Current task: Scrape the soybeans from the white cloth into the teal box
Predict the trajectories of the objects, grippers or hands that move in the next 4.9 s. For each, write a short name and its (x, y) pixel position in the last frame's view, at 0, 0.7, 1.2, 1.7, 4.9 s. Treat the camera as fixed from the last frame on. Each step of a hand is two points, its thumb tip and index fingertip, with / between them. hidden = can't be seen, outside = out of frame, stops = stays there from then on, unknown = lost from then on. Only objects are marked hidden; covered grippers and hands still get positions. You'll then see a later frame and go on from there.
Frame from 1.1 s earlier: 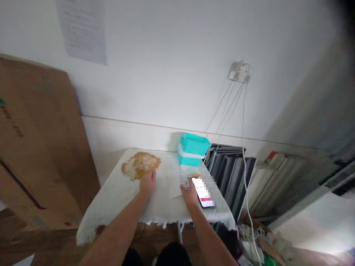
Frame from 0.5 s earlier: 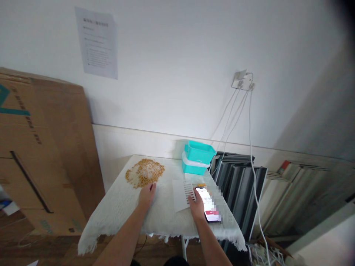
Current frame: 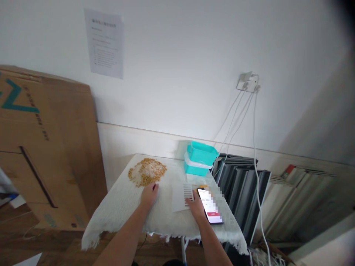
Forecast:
white comb-like scraper: (182, 197) (144, 168) (142, 173) (145, 173) (177, 203)
open teal box: (202, 153) (202, 153) (202, 153) (202, 153) (135, 181)
pile of soybeans: (147, 171) (143, 174) (143, 173) (144, 173) (157, 176)
left hand: (157, 184)/(157, 191) (125, 182)/(125, 188) (125, 182)/(125, 188) (125, 182)/(125, 188) (118, 186)/(119, 189)
right hand: (189, 198)/(188, 191) (152, 169)/(146, 164) (152, 172)/(145, 171) (155, 173)/(150, 172) (185, 203)/(186, 196)

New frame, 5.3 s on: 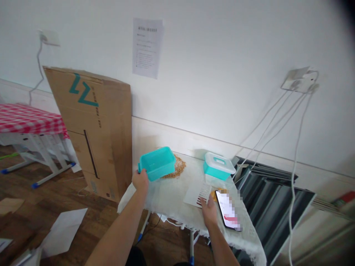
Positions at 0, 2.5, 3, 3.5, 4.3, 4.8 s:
white comb-like scraper: (196, 195) hidden hidden (165, 173) (177, 168) (174, 173)
open teal box: (158, 163) (129, 237) (142, 240) (143, 245) (139, 248) (138, 253)
pile of soybeans: (177, 167) hidden hidden (166, 170) stops
left hand: (144, 170)/(145, 172) (112, 218)/(123, 213) (125, 223)/(134, 217) (128, 225)/(137, 218) (123, 227)/(134, 217) unknown

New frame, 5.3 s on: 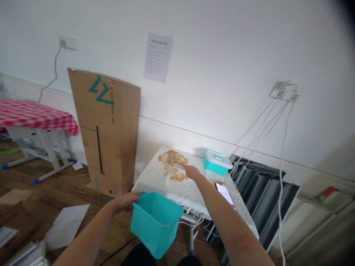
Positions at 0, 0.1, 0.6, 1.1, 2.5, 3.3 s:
open teal box: (156, 222) (156, 223) (158, 224) (170, 220) hidden (176, 219)
left hand: (142, 204)/(147, 201) (142, 203)/(147, 200) (142, 206)/(147, 203) (151, 211)/(154, 206) unknown
right hand: (187, 171)/(182, 166) (187, 171)/(182, 166) (188, 171)/(182, 168) (187, 173)/(181, 171) (188, 177)/(181, 173) (185, 172)/(178, 168)

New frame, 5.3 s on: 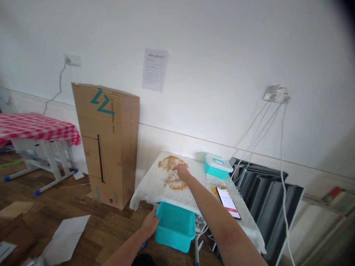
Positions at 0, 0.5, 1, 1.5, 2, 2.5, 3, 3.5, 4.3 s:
white comb-like scraper: (173, 174) (178, 173) (182, 173) (183, 175) (185, 178) (189, 177) (186, 179) (182, 182) (187, 182)

